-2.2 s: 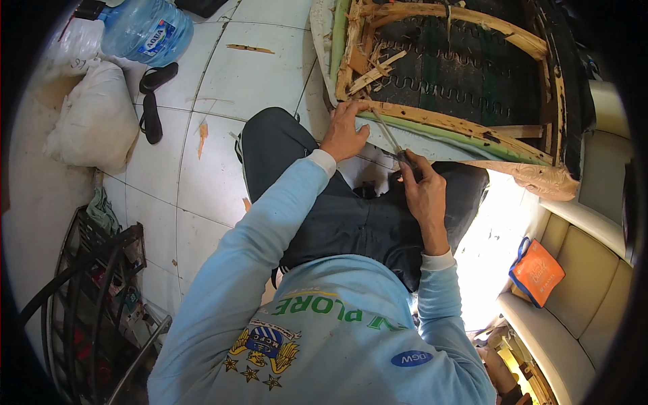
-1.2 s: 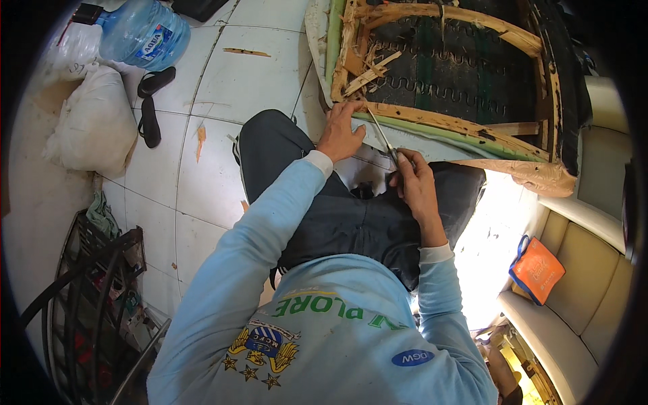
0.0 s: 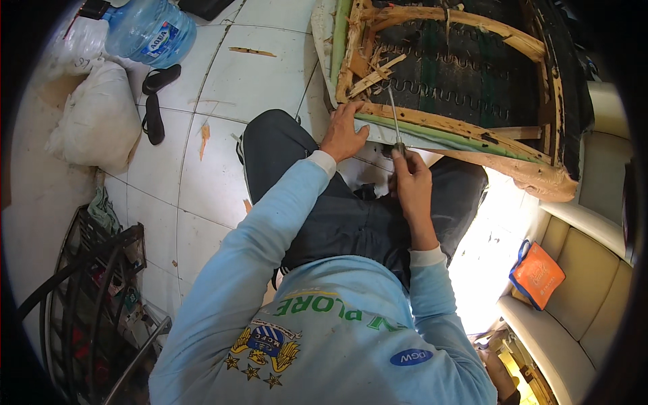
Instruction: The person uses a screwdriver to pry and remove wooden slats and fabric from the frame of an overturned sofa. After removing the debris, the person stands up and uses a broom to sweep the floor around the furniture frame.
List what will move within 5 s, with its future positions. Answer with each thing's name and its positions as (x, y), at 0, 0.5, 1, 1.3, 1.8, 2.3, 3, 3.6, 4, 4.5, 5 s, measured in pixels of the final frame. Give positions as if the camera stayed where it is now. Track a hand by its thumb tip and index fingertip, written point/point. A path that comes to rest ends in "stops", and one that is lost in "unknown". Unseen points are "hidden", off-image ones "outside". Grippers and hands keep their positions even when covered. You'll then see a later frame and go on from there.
long screwdriver with dark handle: (398, 136) (393, 150) (390, 153) (383, 152) (383, 152) (387, 145) (399, 125) (412, 142) (391, 146) (384, 128) (396, 146)
left hand: (366, 126)/(361, 104) (367, 127)/(365, 106) (366, 127)/(365, 107) (367, 127)/(365, 106) (367, 128)/(365, 107) (367, 127)/(362, 105) (367, 126)/(357, 99) (364, 146)/(364, 120) (367, 144)/(364, 122) stops
right hand: (398, 155)/(394, 157) (400, 168)/(407, 159) (392, 167)/(397, 164) (385, 169)/(391, 165) (384, 169)/(389, 165) (394, 157)/(401, 165) (408, 144)/(387, 142) (409, 167)/(411, 156) (404, 177)/(398, 152) (396, 156)/(393, 134) (413, 172)/(405, 150)

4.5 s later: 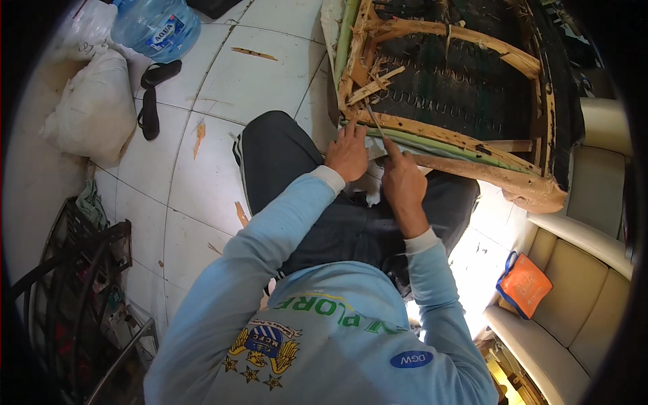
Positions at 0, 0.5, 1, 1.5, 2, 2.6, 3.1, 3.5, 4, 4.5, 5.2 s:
long screwdriver with dark handle: (382, 136) (393, 154) (389, 144) (394, 155) (398, 149) (399, 145) (387, 145) (396, 149) (398, 146) (404, 144) (390, 164)
right hand: (392, 164)/(390, 142) (408, 180)/(402, 158) (402, 171)/(396, 150) (402, 176)/(400, 154) (408, 169)/(405, 150) (412, 165)/(407, 146) (399, 166)/(402, 154) (404, 164)/(410, 155) (405, 155)/(410, 159) (409, 165)/(416, 155) (397, 187)/(399, 169)

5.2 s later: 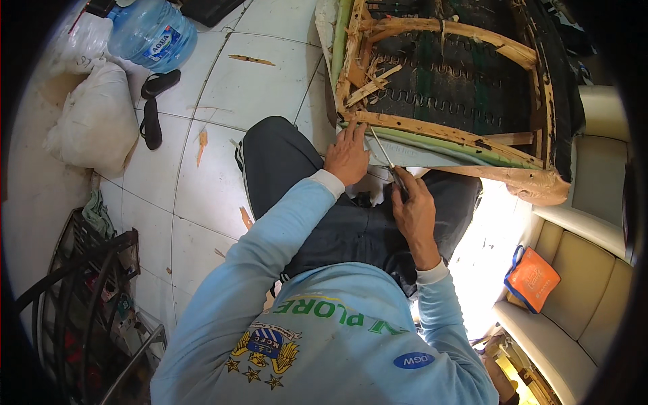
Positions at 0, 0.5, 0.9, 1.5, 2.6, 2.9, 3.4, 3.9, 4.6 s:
long screwdriver with dark handle: (390, 164) (384, 151) (396, 165) (388, 167) (388, 172) (419, 160) (422, 151) (423, 147) (374, 163)
left hand: (367, 153)/(360, 125) (366, 153)/(360, 125) (367, 152)/(366, 123) (367, 151)/(365, 126) (382, 131)/(376, 114) (376, 131)/(379, 115) (376, 134)/(384, 118) (376, 134)/(379, 112) (362, 110)/(371, 120)
right hand: (398, 186)/(399, 168) (386, 172)/(391, 157) (399, 189)/(404, 172) (384, 185)/(392, 175) (394, 193)/(396, 188) (430, 181)/(433, 170) (438, 168)/(439, 156) (433, 159)/(438, 154) (387, 171)/(376, 181)

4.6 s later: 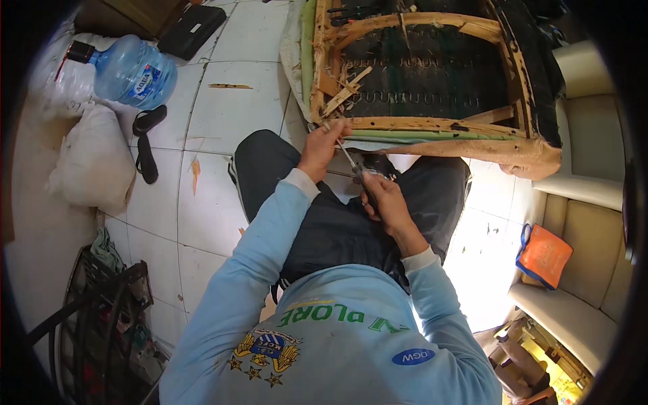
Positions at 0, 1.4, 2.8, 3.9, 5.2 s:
long screwdriver with dark handle: (354, 167) (410, 170) (398, 155) (441, 175) (473, 189)
tan sofa upholstery fabric: (488, 151) (488, 151) (488, 151) (488, 151) (514, 152)
left hand: (336, 118)/(348, 125) (387, 142)/(381, 117) (389, 131)/(376, 114) (412, 149)/(386, 115) (452, 165)/(452, 132)
right hand: (368, 173)/(360, 184) (415, 193)/(423, 180) (406, 180)/(405, 166) (437, 205)/(450, 191) (462, 213)/(472, 204)

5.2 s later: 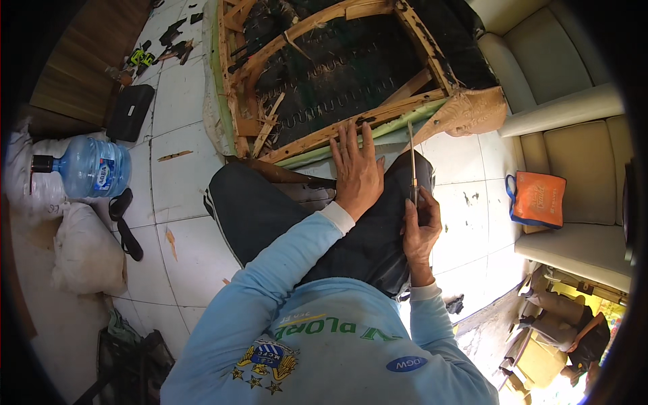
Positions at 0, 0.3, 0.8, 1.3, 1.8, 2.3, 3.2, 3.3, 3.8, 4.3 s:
long screwdriver with dark handle: (413, 174) (406, 166) (426, 170) (420, 174) (411, 171) (409, 168) (414, 166) stops
thin wooden strip: hidden hidden (421, 100) (413, 85) (416, 96) (413, 97) (422, 95) (423, 94) (349, 83) hidden
tan sofa upholstery fabric: (453, 115) (464, 123) (483, 119) stops
left hand: (381, 160)/(366, 127) (389, 184)/(383, 153) (423, 112)/(415, 94) (415, 98)/(406, 90) (420, 105)/(421, 89) (417, 104)/(416, 92) (427, 100)/(424, 92) (426, 96)/(421, 91) (336, 50)/(312, 44) (418, 104)/(418, 89)
right hand: (408, 203)/(418, 189) (405, 198)/(416, 183) (421, 196)/(428, 184) (418, 196)/(423, 182) (409, 199)/(414, 184) (407, 196)/(412, 182) stops

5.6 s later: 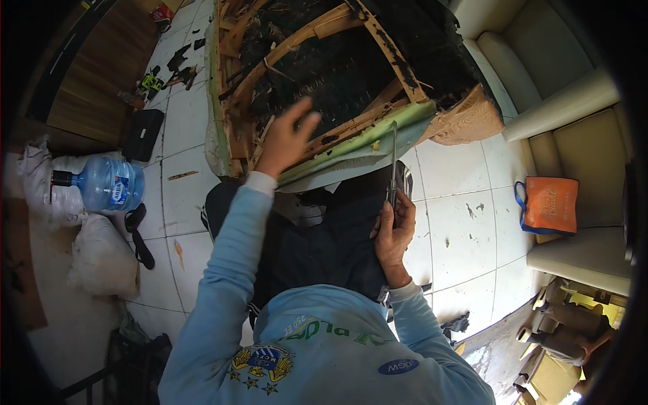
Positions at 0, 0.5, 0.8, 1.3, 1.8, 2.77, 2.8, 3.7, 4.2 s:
long screwdriver with dark handle: (393, 174) (415, 186) (419, 140) (433, 159) (433, 163) (464, 50) (461, 45) (468, 42) (468, 49)
tan sofa upholstery fabric: (459, 122) (459, 122) (435, 116) (452, 126) (459, 126) (435, 118) stops
left hand: (312, 115)/(301, 99) (358, 136)/(355, 117) (356, 135)/(354, 115) (344, 130)/(346, 113) (383, 131)/(374, 99) (343, 140)/(336, 124) (348, 128)/(340, 111) (418, 85)/(408, 80) (416, 89)/(403, 85)
right hand: (387, 205)/(395, 191) (383, 199)/(401, 192) (384, 136)/(400, 139) (400, 166)/(407, 172) (402, 170)/(409, 174) (468, 82)/(474, 75) (464, 76)/(470, 69) (472, 61)/(476, 58) (471, 72)/(476, 69)

